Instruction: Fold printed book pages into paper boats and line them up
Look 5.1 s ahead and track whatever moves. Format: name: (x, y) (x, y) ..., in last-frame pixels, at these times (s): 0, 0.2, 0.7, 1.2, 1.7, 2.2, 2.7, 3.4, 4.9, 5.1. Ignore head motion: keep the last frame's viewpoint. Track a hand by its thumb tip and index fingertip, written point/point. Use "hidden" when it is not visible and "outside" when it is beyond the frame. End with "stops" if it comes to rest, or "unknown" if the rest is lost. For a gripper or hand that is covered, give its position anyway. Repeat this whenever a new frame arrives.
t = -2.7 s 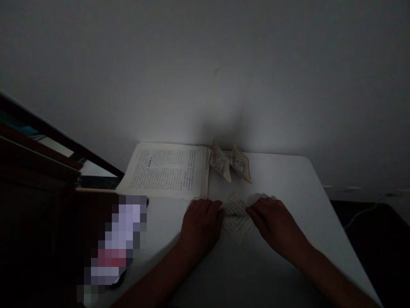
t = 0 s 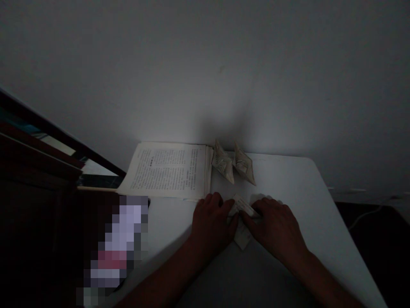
left hand: (238, 216)/(235, 203) (236, 215)/(234, 202) (236, 216)/(235, 201) (225, 215)/(225, 199) (213, 214)/(217, 206) (236, 217)/(240, 213) stops
right hand: (244, 212)/(253, 216) (244, 212)/(253, 216) (242, 214)/(253, 215) (243, 214)/(254, 216) (242, 214)/(254, 217) (245, 213)/(253, 216) (246, 214)/(252, 216) (250, 216)/(253, 215) (262, 219)/(255, 212) (261, 221)/(260, 220)

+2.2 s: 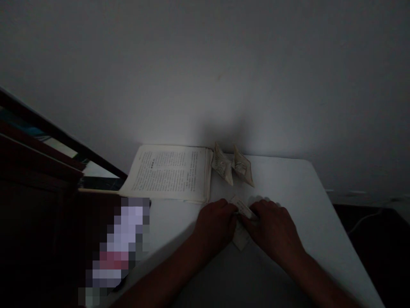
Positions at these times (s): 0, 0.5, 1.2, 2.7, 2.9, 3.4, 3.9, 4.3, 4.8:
left hand: (234, 218)/(239, 214) (235, 218)/(240, 212) (235, 216)/(239, 211) (235, 216)/(239, 212) (235, 216)/(239, 212) (235, 216)/(235, 211) (238, 225)/(237, 214) (238, 222)/(234, 209) (240, 221)/(233, 207)
right hand: (243, 214)/(251, 217) (245, 215)/(251, 217) (249, 217)/(251, 216) (260, 220)/(253, 213) (259, 222)/(258, 221) (256, 218)/(258, 222) (256, 226)/(256, 221) (252, 222)/(253, 227) (252, 219)/(254, 228)

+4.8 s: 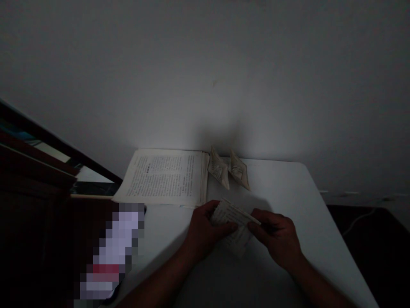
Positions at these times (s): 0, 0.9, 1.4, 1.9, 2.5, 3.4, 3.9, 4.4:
folded printed book page: (236, 228) (234, 226) (235, 228) (238, 243) (239, 266) (238, 251) (247, 248) (258, 247)
left hand: (237, 226)/(230, 211) (237, 227)/(231, 218) (231, 212)/(229, 217) (236, 221)/(233, 225) (243, 242)/(239, 243) (238, 232)/(235, 230) (236, 237)/(231, 213) (231, 240)/(242, 235)
right hand: (248, 224)/(251, 233) (250, 224)/(257, 235) (252, 222)/(260, 235) (256, 219)/(250, 221) (247, 234)/(238, 231) (256, 228)/(251, 225) (258, 218)/(255, 210) (257, 212)/(258, 208)

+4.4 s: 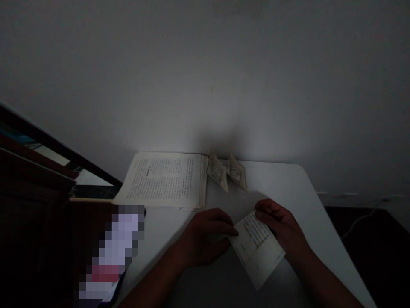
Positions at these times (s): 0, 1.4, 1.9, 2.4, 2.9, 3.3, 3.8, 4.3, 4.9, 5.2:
folded printed book page: (257, 248) (244, 213) (241, 207) (240, 207) (241, 210) (241, 209) (241, 210) (241, 209) (241, 211) (240, 214)
left hand: (230, 242)/(241, 237) (221, 220)/(223, 214) (221, 214)/(223, 217) (219, 214)/(218, 224) (222, 215)/(222, 225) (222, 215)/(221, 225) (223, 216)/(222, 224) (222, 215)/(220, 222) (224, 218)/(222, 227) (225, 219)/(219, 216)
right hand: (256, 213)/(257, 210) (268, 221)/(266, 215) (264, 219)/(264, 215) (263, 215)/(260, 216) (261, 215)/(261, 226) (262, 215)/(262, 225) (261, 216)/(263, 227) (260, 215)/(265, 224) (262, 215)/(270, 227) (259, 216)/(266, 227)

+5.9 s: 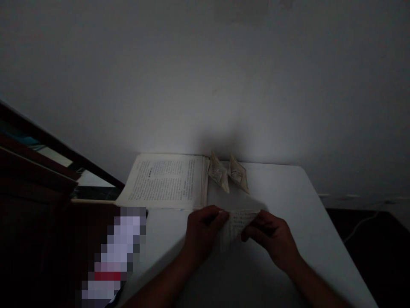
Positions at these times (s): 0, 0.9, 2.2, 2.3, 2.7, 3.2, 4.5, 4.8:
folded printed book page: (236, 224) (239, 223) (239, 221) (239, 222) (238, 220) (240, 221) (233, 215) (239, 224)
right hand: (246, 229)/(245, 220) (243, 229)/(246, 240) (242, 229)/(246, 249) (242, 229)/(247, 251) (243, 229)/(245, 251) (242, 234)/(246, 256) (239, 243)/(247, 264) (245, 230)/(248, 247)

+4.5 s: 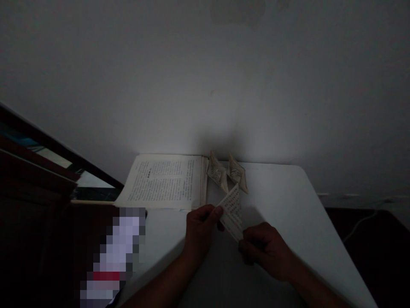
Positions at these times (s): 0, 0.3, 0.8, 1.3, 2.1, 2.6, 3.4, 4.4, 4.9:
folded printed book page: (232, 215) (238, 224) (244, 233) (241, 241) (242, 245) (243, 247) (244, 253) (239, 250) (240, 248)
left hand: (221, 208)/(221, 225) (228, 213)/(226, 231) (239, 226)/(236, 236) (241, 230)/(238, 242) (244, 234)/(242, 244) (244, 236)/(240, 245) (248, 243)/(236, 253) (244, 235)/(246, 241) (243, 233)/(245, 242)
right hand: (238, 244)/(246, 264) (244, 230)/(247, 247) (248, 232)/(255, 250) (246, 235)/(252, 249) (248, 229)/(251, 245) (249, 228)/(250, 242) (254, 223)/(258, 242) (252, 220)/(251, 229) (252, 218)/(250, 225)

